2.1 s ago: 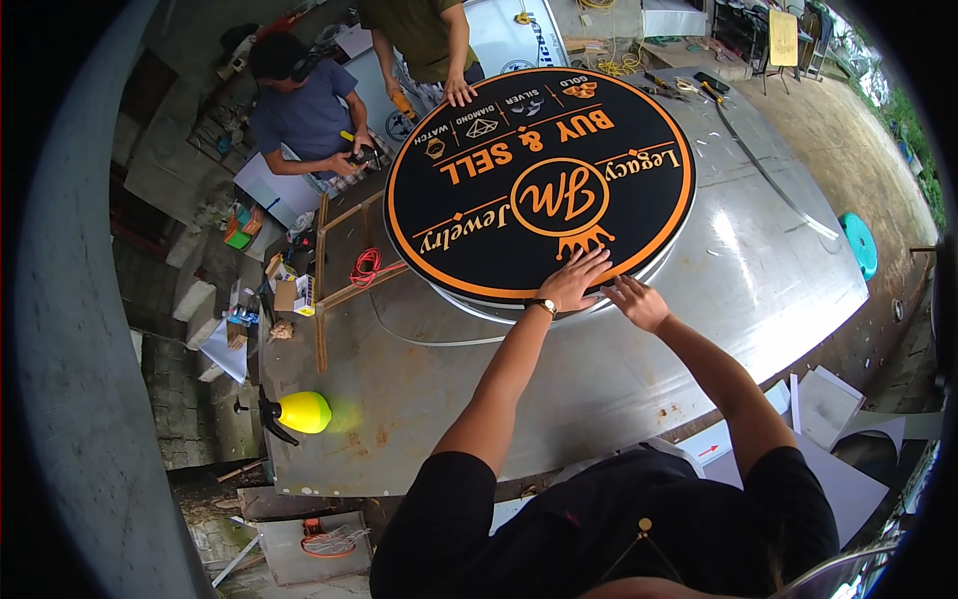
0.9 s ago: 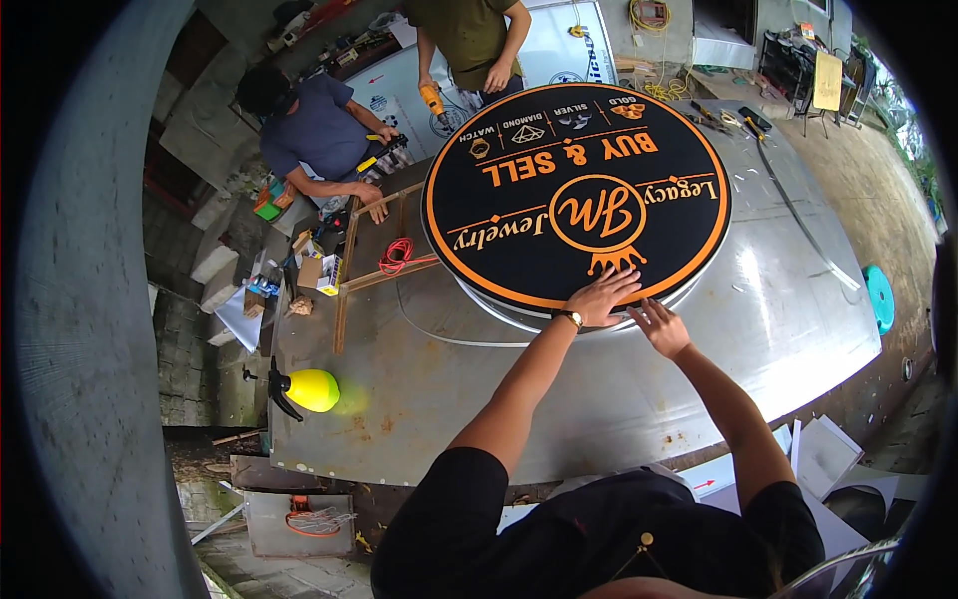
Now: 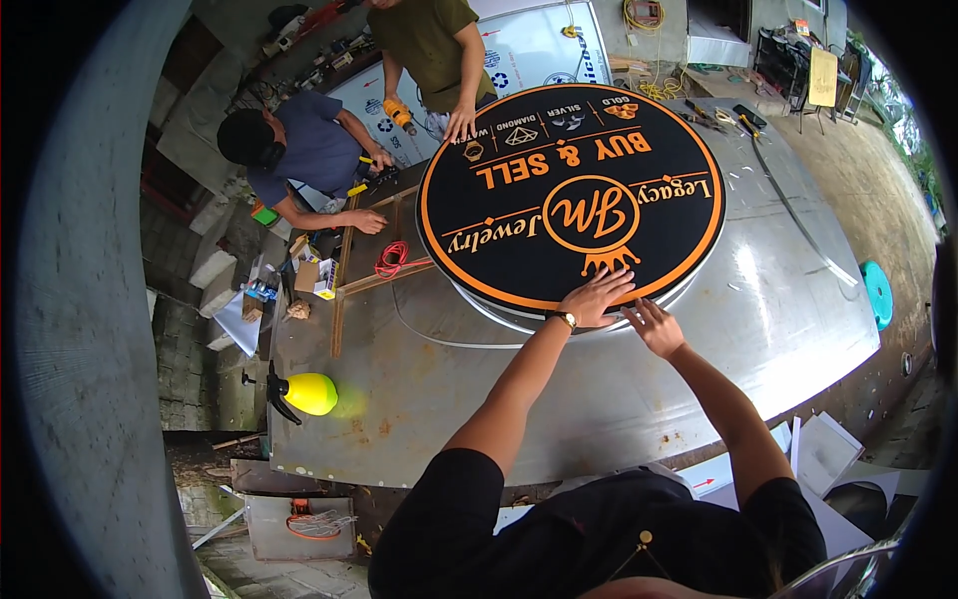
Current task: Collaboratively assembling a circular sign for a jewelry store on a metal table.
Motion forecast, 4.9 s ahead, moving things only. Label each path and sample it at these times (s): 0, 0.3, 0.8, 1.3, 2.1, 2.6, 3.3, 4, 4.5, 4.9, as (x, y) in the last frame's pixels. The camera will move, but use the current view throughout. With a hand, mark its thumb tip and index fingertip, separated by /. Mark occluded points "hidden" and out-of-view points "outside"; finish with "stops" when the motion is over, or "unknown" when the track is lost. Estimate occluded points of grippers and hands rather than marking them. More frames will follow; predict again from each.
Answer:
left hand: (615, 319)/(635, 284) (615, 319)/(634, 284) (614, 318)/(633, 284) (606, 322)/(619, 282) (607, 320)/(608, 275) stops
right hand: (639, 322)/(626, 306) (639, 323)/(626, 307) (636, 322)/(626, 305) (633, 321)/(622, 306) (623, 317)/(618, 301) stops

